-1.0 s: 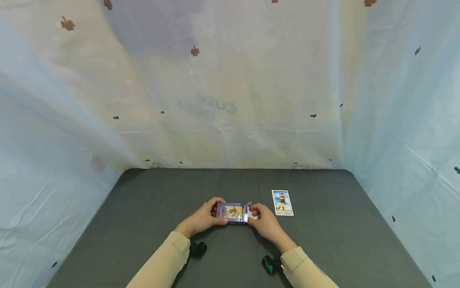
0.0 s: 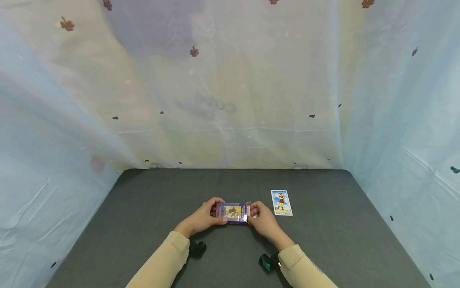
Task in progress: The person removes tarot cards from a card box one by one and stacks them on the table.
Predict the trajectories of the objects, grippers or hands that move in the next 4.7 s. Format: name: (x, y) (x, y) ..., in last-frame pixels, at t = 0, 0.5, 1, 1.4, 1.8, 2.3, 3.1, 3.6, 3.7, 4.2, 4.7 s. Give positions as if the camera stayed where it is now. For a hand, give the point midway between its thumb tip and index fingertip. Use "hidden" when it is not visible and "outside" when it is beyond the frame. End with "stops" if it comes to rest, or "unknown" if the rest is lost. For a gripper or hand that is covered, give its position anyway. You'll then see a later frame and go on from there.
tarot card with yellow and red wheel: hidden hidden hidden (251, 212) (256, 212) (256, 214) (259, 218) (258, 221) (259, 218) (281, 200) (291, 200)
right hand: (245, 215) (246, 215) (246, 213) (254, 207) (265, 207) (261, 211) (262, 215) (258, 219) (260, 215) (283, 199) (294, 200)

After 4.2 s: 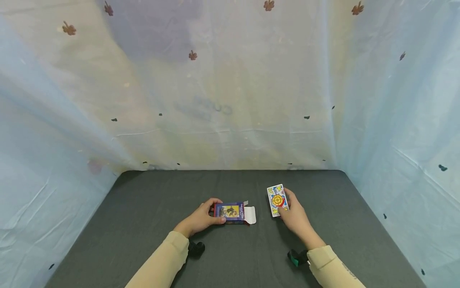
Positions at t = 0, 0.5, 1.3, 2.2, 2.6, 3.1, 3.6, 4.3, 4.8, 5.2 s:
tarot card with yellow and red wheel: (277, 200) (287, 200) (288, 203) (286, 204) (284, 203) (282, 201) (275, 201) stops
right hand: (280, 199) (291, 200) (291, 203) (289, 208) (288, 209) (286, 207) (278, 206) (277, 202) (276, 203) (277, 207)

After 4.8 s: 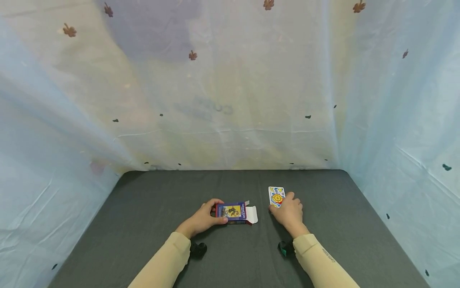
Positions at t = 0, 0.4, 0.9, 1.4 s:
right hand: (278, 203) (279, 207) (280, 203) (251, 209)

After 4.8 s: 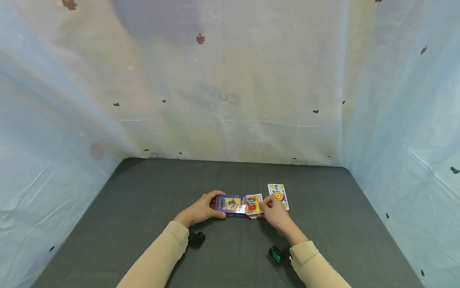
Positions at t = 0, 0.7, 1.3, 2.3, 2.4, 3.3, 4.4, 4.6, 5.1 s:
yellow tarot card with red-robed figure: (252, 204) (256, 207) (258, 210) (266, 204) (273, 198) (282, 195) (279, 195) stops
right hand: (258, 206) (260, 203) (259, 209) (268, 201) (275, 196) (287, 194) (284, 197) (284, 198) (282, 194)

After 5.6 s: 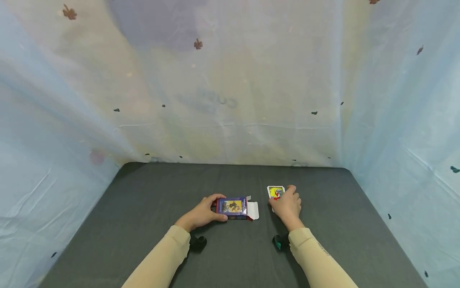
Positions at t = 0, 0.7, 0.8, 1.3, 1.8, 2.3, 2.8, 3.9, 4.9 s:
right hand: (278, 194) (278, 196) (278, 199) (278, 203) (276, 189) (276, 187) (255, 198) (246, 214) (248, 213)

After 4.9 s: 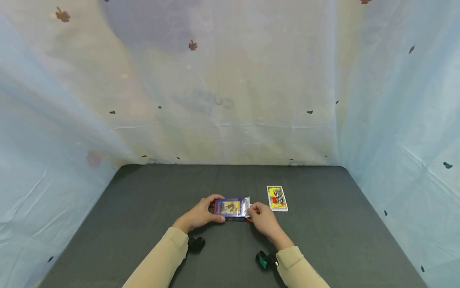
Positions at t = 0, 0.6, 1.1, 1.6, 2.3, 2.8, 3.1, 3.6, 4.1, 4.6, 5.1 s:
pale tarot card with red wings: hidden (250, 205) (255, 205) (258, 211) (265, 223) (270, 223) (279, 208) (283, 195) (283, 197) (281, 197) (278, 197)
right hand: (246, 213) (251, 209) (257, 208) (259, 204) (262, 217) (270, 217) (281, 202) (286, 190) (288, 193) (287, 193) (282, 193)

